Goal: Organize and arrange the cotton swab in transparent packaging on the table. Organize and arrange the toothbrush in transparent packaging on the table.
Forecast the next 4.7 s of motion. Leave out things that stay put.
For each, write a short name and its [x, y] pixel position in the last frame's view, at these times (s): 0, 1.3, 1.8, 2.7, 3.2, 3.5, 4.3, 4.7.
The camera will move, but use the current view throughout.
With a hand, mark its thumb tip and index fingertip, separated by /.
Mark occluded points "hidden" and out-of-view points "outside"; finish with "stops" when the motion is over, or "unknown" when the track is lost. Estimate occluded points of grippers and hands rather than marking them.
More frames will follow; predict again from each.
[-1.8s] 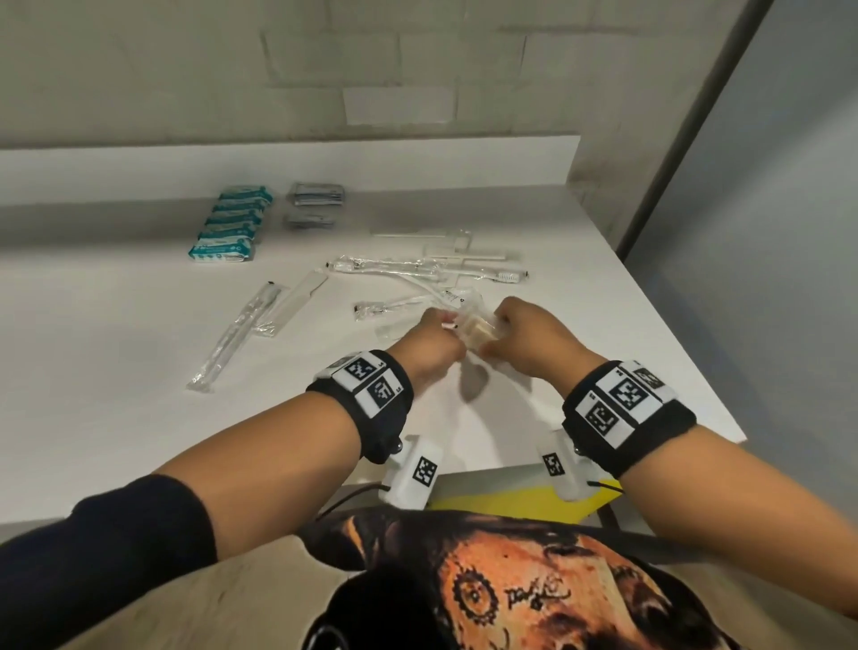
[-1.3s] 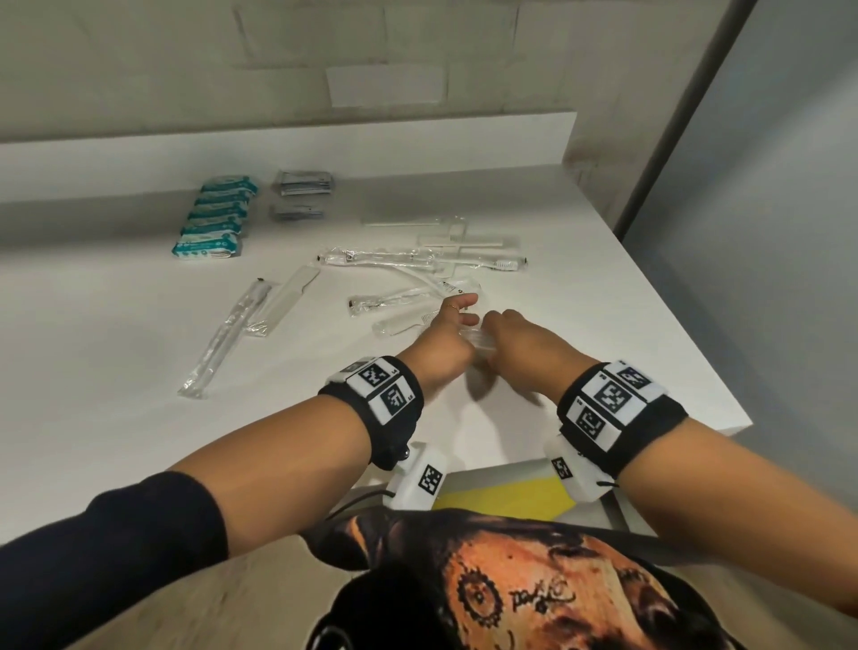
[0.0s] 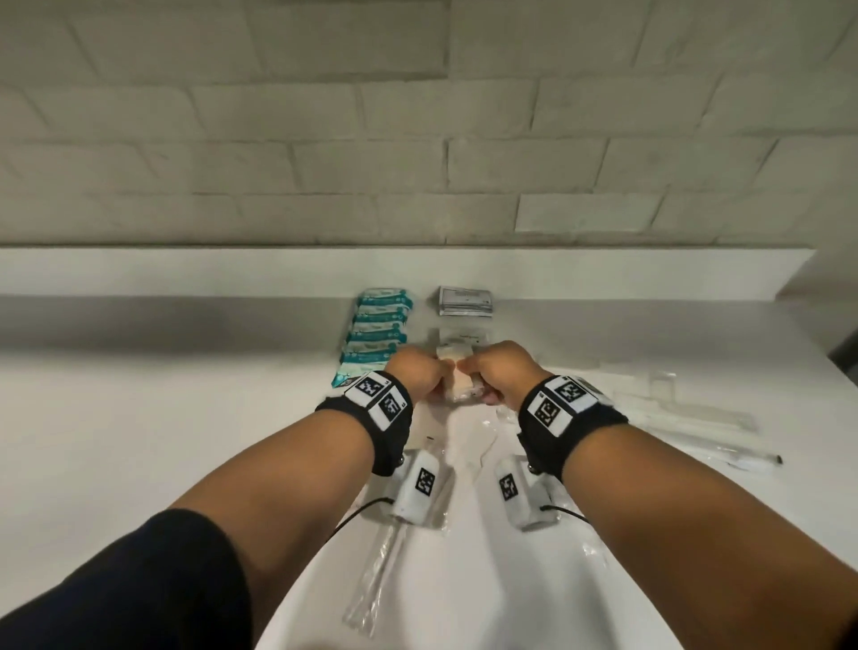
toothbrush in clear wrapper: [382, 563] [501, 513] [672, 528] [768, 492] [679, 455] [615, 365] [590, 385] [585, 389]
toothbrush in clear wrapper: hidden hidden hidden hidden hidden [633, 344] [610, 369] [617, 388]
left hand: [453, 371]/[451, 379] [503, 545]/[482, 510] [627, 531]/[602, 486] [659, 494]/[687, 499] [632, 493]/[620, 452] [630, 372]/[594, 350] [602, 340]/[565, 319] [563, 407]/[562, 386]
right hand: [458, 370]/[463, 373] [598, 492]/[603, 473] [749, 552]/[722, 501] [751, 452]/[722, 431] [712, 412]/[679, 392] [723, 437]/[720, 442] [680, 319]/[663, 296] [630, 362]/[600, 363]

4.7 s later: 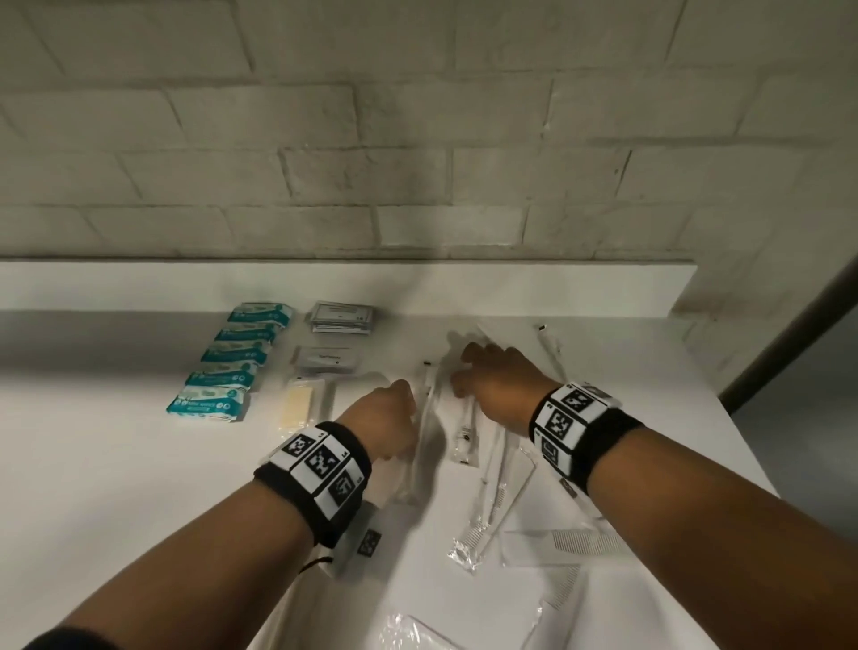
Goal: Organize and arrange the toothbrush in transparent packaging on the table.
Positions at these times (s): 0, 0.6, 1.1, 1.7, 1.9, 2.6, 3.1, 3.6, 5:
toothbrush in clear wrapper: [421, 418] [429, 399] [420, 353] [425, 346] [419, 340] stops
toothbrush in clear wrapper: [466, 415] [471, 401] [447, 352] [468, 367] [450, 358] [438, 343] stops
toothbrush in clear wrapper: [491, 476] [491, 476] [491, 476] [491, 476] [491, 476] [491, 476] [463, 362] [454, 344] [454, 344]
toothbrush in clear wrapper: [499, 346] [499, 346] [499, 346] [499, 346] [499, 346] [499, 346] [499, 346] [492, 329] [490, 362]
left hand: [400, 437]/[409, 413] [424, 484]/[432, 408] [415, 411]/[420, 369] [420, 408]/[426, 355] [433, 426]/[435, 343] [444, 435]/[449, 361] [448, 436]/[449, 362] [456, 435]/[456, 354] [468, 427]/[474, 369]
right hand: [481, 388]/[457, 387] [465, 400]/[469, 373] [424, 391]/[457, 370] [468, 356]/[469, 353] [459, 345]/[440, 331] [513, 342]/[471, 326] [463, 384]/[472, 364] [471, 359]/[477, 345] [517, 374]/[493, 350]

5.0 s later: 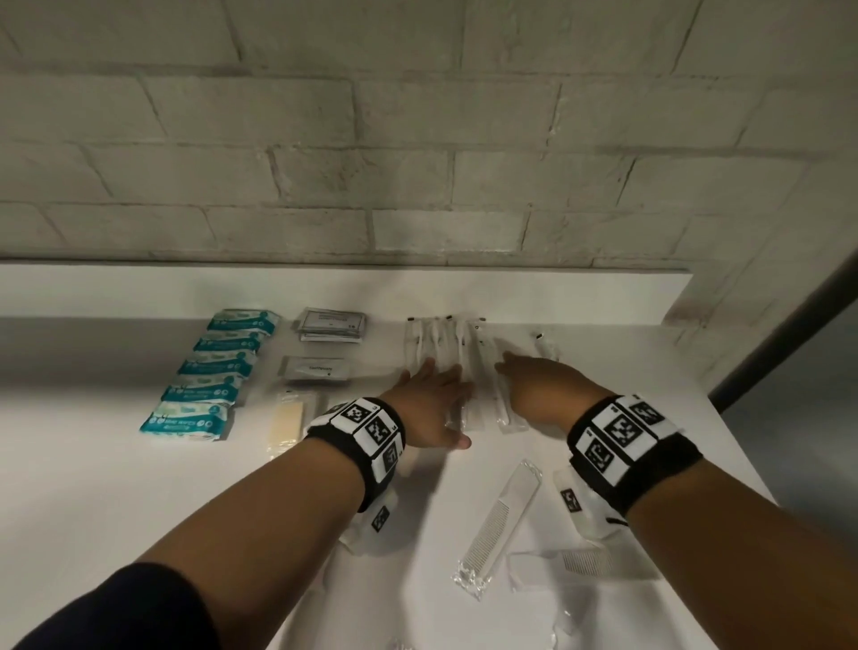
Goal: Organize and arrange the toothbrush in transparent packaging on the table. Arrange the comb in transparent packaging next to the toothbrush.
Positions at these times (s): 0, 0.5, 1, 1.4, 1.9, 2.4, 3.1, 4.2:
toothbrush in clear wrapper: [493, 375] [489, 349] [471, 365] stops
toothbrush in clear wrapper: [547, 348] [547, 348] [530, 362] [518, 371] [502, 371] [494, 370] [491, 362] [491, 362]
white comb in clear wrapper: [497, 528] [497, 528] [497, 528] [497, 528] [497, 528] [497, 528] [511, 542] [336, 637]
white comb in clear wrapper: [579, 566] [579, 566] [579, 566] [579, 566] [579, 566] [579, 566] [570, 567] [563, 612]
left hand: [470, 442]/[473, 381] [469, 443]/[473, 382] [472, 442]/[480, 373] [492, 448]/[500, 387] [491, 448]/[500, 385] [491, 428]/[491, 374] [505, 541]/[498, 517] outside/[308, 580]
right hand: [518, 387]/[492, 360] [509, 369]/[510, 356] [526, 356]/[533, 343] [536, 360]/[542, 332] [513, 384]/[503, 348] [508, 380]/[498, 343] [583, 610]/[567, 533] outside/[597, 638]

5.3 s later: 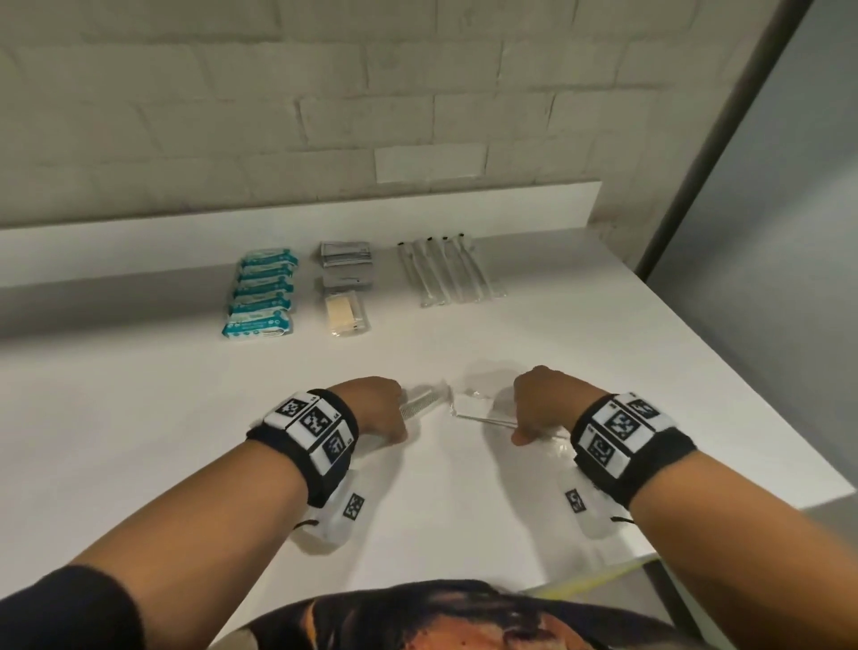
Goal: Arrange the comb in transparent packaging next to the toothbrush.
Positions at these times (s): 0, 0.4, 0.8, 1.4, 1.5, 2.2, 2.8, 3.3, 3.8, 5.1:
white comb in clear wrapper: [421, 401] [448, 372] [545, 325] [553, 280] [543, 277] [496, 265] [504, 260] stops
white comb in clear wrapper: [489, 409] [543, 343] [580, 302] [602, 274] [595, 293] [532, 264] [536, 254] stops
white comb in clear wrapper: hidden hidden [600, 373] [585, 363] [585, 363] [585, 363] [589, 360] [582, 280] [573, 271] [560, 255]
white comb in clear wrapper: hidden hidden hidden [589, 366] [589, 366] [589, 366] [589, 366] [589, 366] [589, 366] [586, 332]
white comb in clear wrapper: [543, 432] [578, 386] [615, 382] [594, 383] stops
left hand: [399, 430]/[395, 413] [450, 378]/[443, 364] [593, 312]/[589, 299] [562, 275]/[587, 268] [530, 289]/[556, 275] [532, 282]/[520, 272] [526, 280]/[515, 273] [528, 282]/[515, 275] [547, 278]/[537, 261] [541, 276]/[542, 272]
right hand: [513, 439]/[526, 410] [547, 372]/[557, 345] [590, 288]/[585, 297] [611, 262]/[610, 248] [607, 277]/[597, 255] [556, 285]/[543, 251] [561, 330]/[562, 319] [598, 286]/[586, 286] [590, 286]/[575, 265] [607, 306]/[583, 316]

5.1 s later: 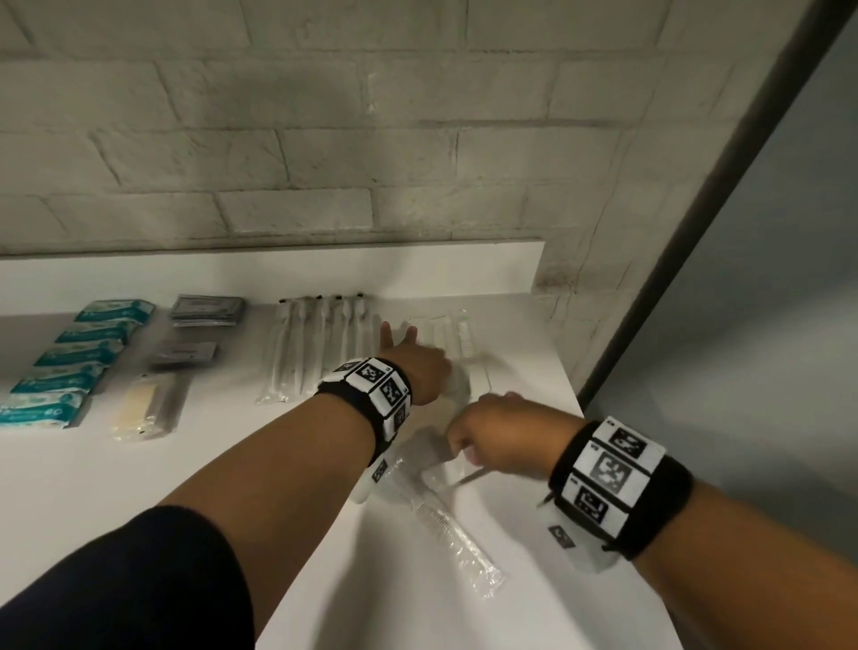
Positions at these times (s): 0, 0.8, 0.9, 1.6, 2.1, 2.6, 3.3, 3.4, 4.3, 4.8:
white comb in clear wrapper: [453, 473] [500, 347] [497, 346] [529, 325] stops
white comb in clear wrapper: [453, 540] [453, 540] [453, 540] [428, 471] [457, 493] [530, 365] [533, 358] [533, 358] [524, 334] [521, 329]
left hand: [425, 374]/[441, 360] [482, 382]/[469, 366] [480, 384]/[469, 368] [454, 367]/[472, 355] [446, 370]/[471, 355] [447, 371]/[477, 357] [501, 373]/[494, 358] [511, 376]/[494, 358] [469, 373]/[477, 352] [468, 373]/[475, 348]
right hand: [477, 447]/[451, 451] [496, 390]/[510, 344] [495, 386]/[508, 344] [424, 475]/[427, 446] [462, 496]/[461, 479] [547, 363]/[518, 348] [535, 369]/[526, 336] [533, 365]/[524, 337] [512, 383]/[496, 359] [525, 375]/[492, 352]

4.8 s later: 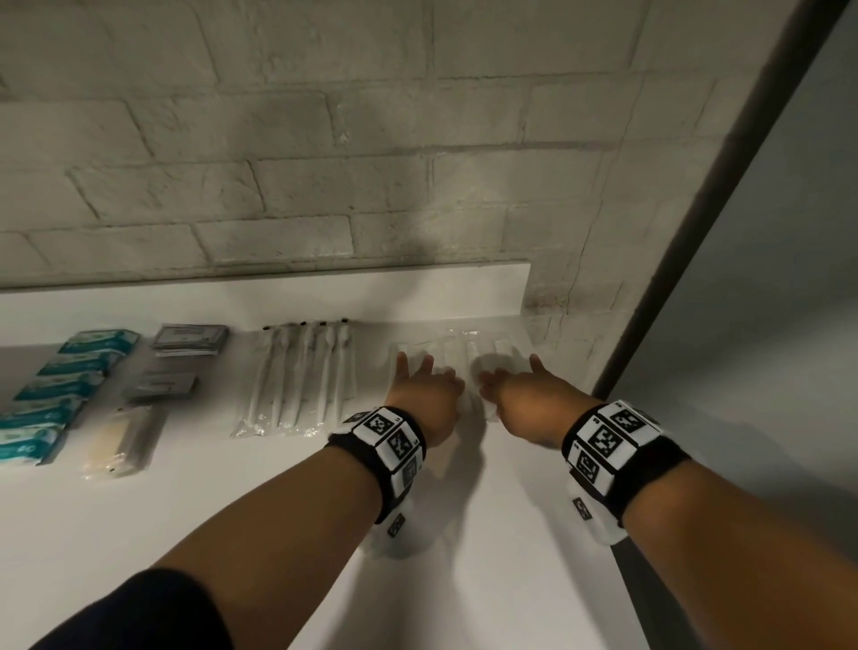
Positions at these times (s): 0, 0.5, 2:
left hand: [450, 402]/[459, 375] [409, 408]/[423, 366] [431, 425]/[456, 385]
right hand: [510, 403]/[477, 379] [481, 413]/[451, 392] [510, 407]/[485, 373]

